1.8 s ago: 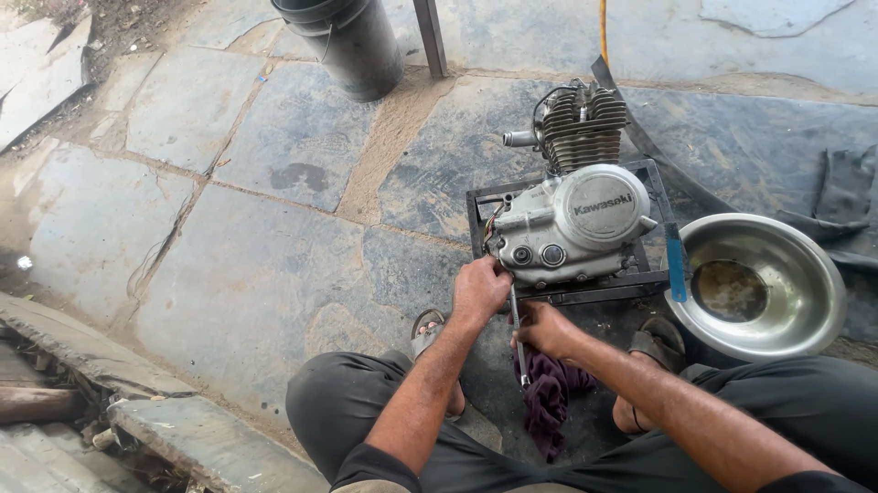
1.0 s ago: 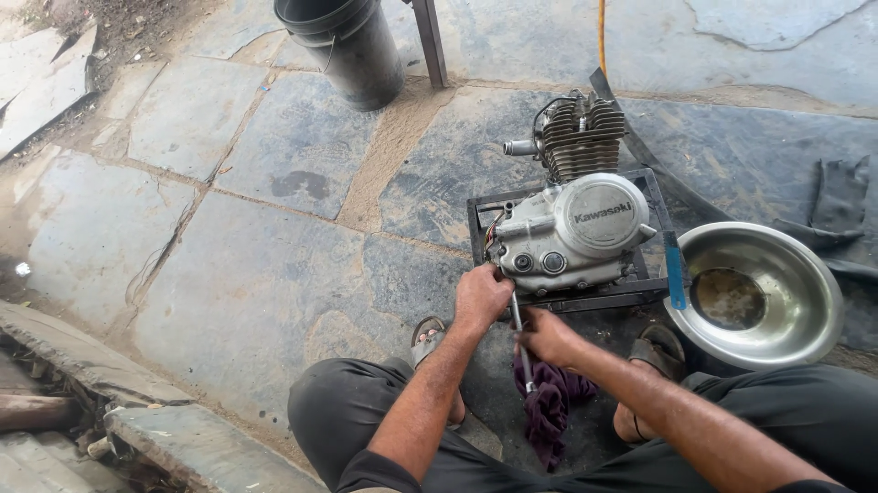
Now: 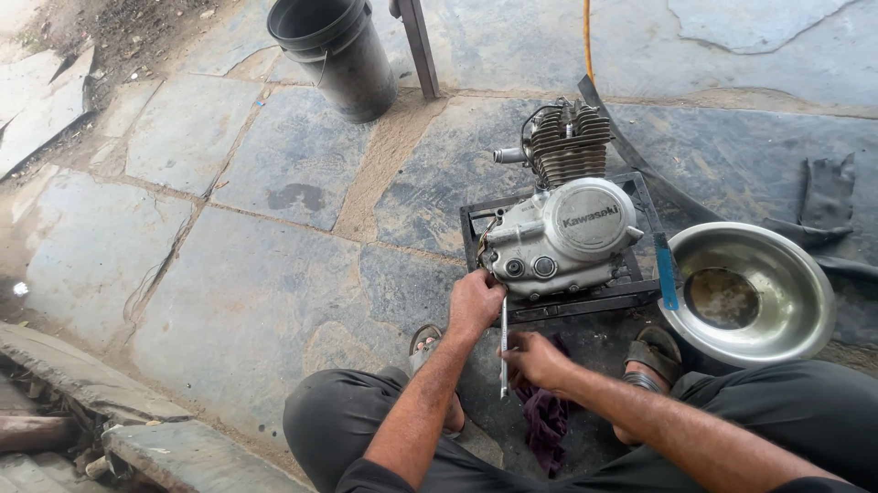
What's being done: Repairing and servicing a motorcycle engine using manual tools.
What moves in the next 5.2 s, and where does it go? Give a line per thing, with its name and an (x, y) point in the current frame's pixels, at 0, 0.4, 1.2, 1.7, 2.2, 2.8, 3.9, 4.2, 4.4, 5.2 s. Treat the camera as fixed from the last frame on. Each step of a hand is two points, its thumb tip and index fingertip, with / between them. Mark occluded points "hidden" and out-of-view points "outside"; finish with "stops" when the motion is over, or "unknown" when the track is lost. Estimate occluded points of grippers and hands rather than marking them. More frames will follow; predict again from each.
silver ring spanner: (503, 342) (514, 340) (546, 292) (545, 305) (534, 332) (542, 295) (539, 322) (522, 347) (546, 315) (495, 345)
right hand: (500, 351)/(498, 351) (515, 356)/(509, 351) (555, 295)/(559, 293) (548, 311)/(550, 307) (529, 330)/(524, 332) (543, 298)/(551, 297) (541, 322)/(540, 321) (522, 345)/(510, 331) (547, 320)/(543, 313) (502, 349)/(502, 344)

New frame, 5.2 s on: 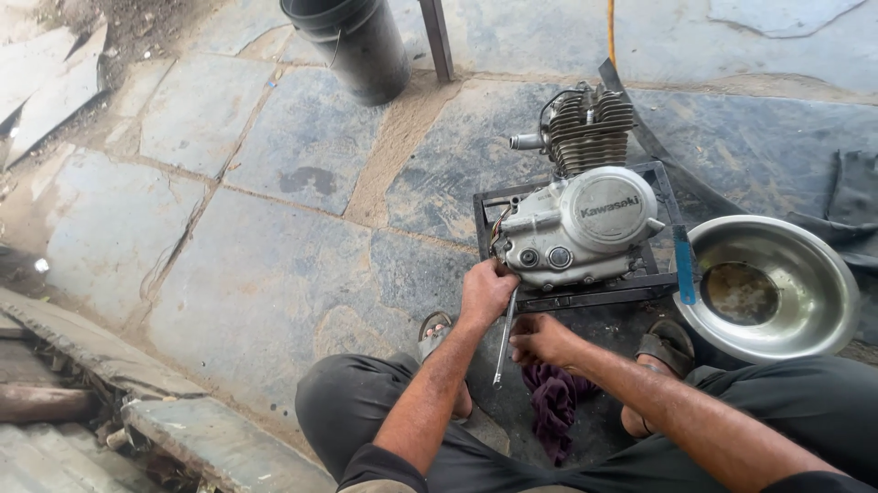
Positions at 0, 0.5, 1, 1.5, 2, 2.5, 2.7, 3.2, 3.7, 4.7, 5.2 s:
silver ring spanner: (506, 334) (517, 321) (553, 279) (520, 331) (555, 292) (546, 302) (548, 296) (535, 313) (543, 304) (557, 285) (558, 301)
right hand: (513, 339)/(513, 334) (509, 333)/(507, 336) (557, 287)/(570, 283) (517, 335)/(514, 336) (556, 301)/(560, 297) (544, 310)/(537, 308) (548, 305)/(559, 302) (525, 314)/(527, 334) (481, 324)/(475, 332) (584, 290)/(593, 303) (569, 306)/(574, 308)

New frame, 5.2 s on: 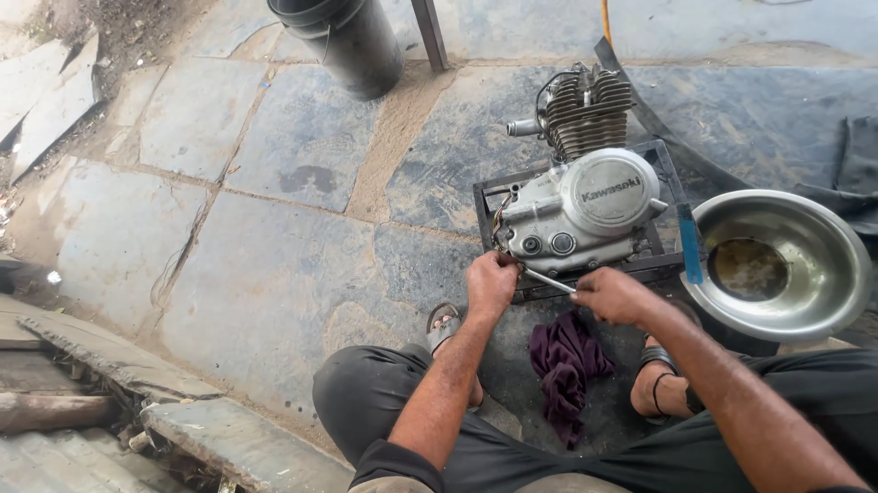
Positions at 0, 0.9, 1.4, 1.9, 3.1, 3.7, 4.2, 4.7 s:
silver ring spanner: (565, 288) (520, 313) (505, 334) (563, 293) (571, 270) (563, 285) (540, 305) (537, 303)
right hand: (577, 292)/(581, 293) (516, 310)/(512, 335) (495, 329)/(492, 340) (572, 318)/(582, 325) (588, 269)/(598, 274) (568, 286)/(583, 309) (543, 312)/(543, 342) (540, 307)/(537, 333)

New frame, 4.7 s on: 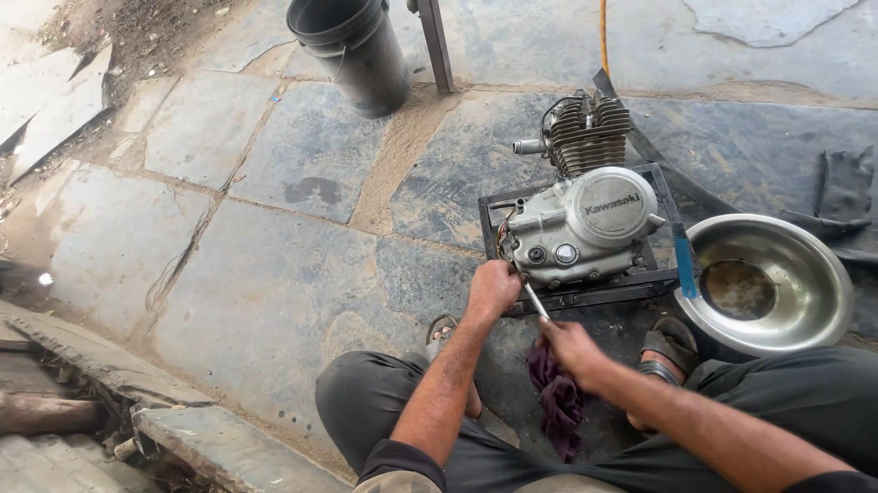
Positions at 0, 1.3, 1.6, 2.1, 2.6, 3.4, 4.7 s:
silver ring spanner: (542, 312) (553, 311) (540, 316) (569, 290) (560, 294) (550, 300) (547, 299)
right hand: (544, 315)/(541, 341) (552, 318)/(557, 344) (545, 321)/(548, 348) (574, 295)/(593, 302) (556, 304)/(568, 312) (545, 305)/(546, 314) (551, 318)/(547, 325)

